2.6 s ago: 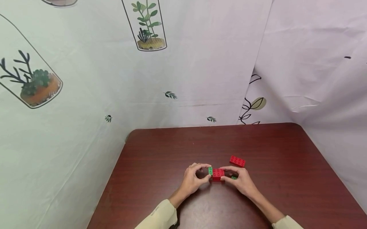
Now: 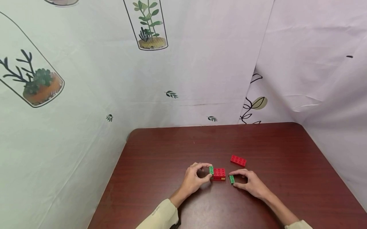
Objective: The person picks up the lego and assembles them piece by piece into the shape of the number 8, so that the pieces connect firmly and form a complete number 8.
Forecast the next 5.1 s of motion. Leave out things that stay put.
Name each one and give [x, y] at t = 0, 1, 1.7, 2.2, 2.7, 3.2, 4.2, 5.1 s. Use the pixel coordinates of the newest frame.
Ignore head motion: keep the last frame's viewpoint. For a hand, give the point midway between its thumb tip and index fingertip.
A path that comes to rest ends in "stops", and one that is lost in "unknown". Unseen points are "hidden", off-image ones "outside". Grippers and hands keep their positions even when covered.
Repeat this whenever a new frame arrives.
small green lego brick: [232, 179] [234, 173] [230, 168] [225, 170] stops
right hand: [229, 182] [231, 175] [228, 171] [223, 172] [222, 174] [222, 174] [221, 175] [236, 164]

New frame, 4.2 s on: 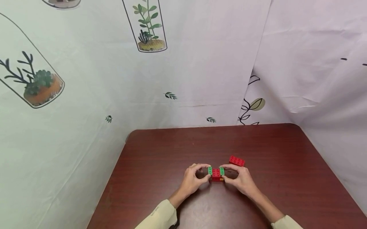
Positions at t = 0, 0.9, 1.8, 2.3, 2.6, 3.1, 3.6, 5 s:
red rectangular lego brick: [237, 161] [237, 161] [237, 161] [237, 162] [237, 162] [237, 162] [237, 162] [219, 167]
right hand: [220, 175] [234, 164] [240, 162] [240, 165] [241, 166] [241, 166] [240, 164] [222, 169]

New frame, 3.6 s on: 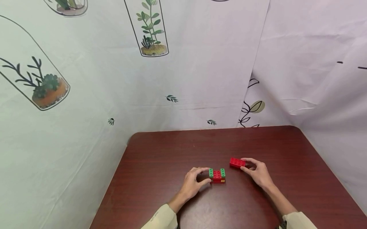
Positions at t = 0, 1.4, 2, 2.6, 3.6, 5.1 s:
red rectangular lego brick: [237, 163] [220, 167] [218, 170] stops
right hand: [241, 165] [223, 170] [220, 173] stops

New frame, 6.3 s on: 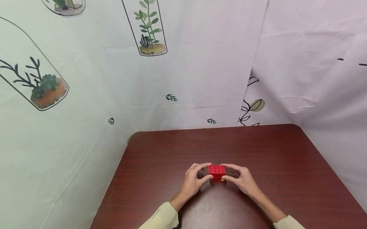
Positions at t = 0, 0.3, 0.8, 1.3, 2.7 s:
red, green and yellow lego assembly: [217, 179] [217, 179] [217, 179] [217, 178] [214, 171]
red rectangular lego brick: [217, 170] [217, 170] [217, 170] [217, 169] [213, 156]

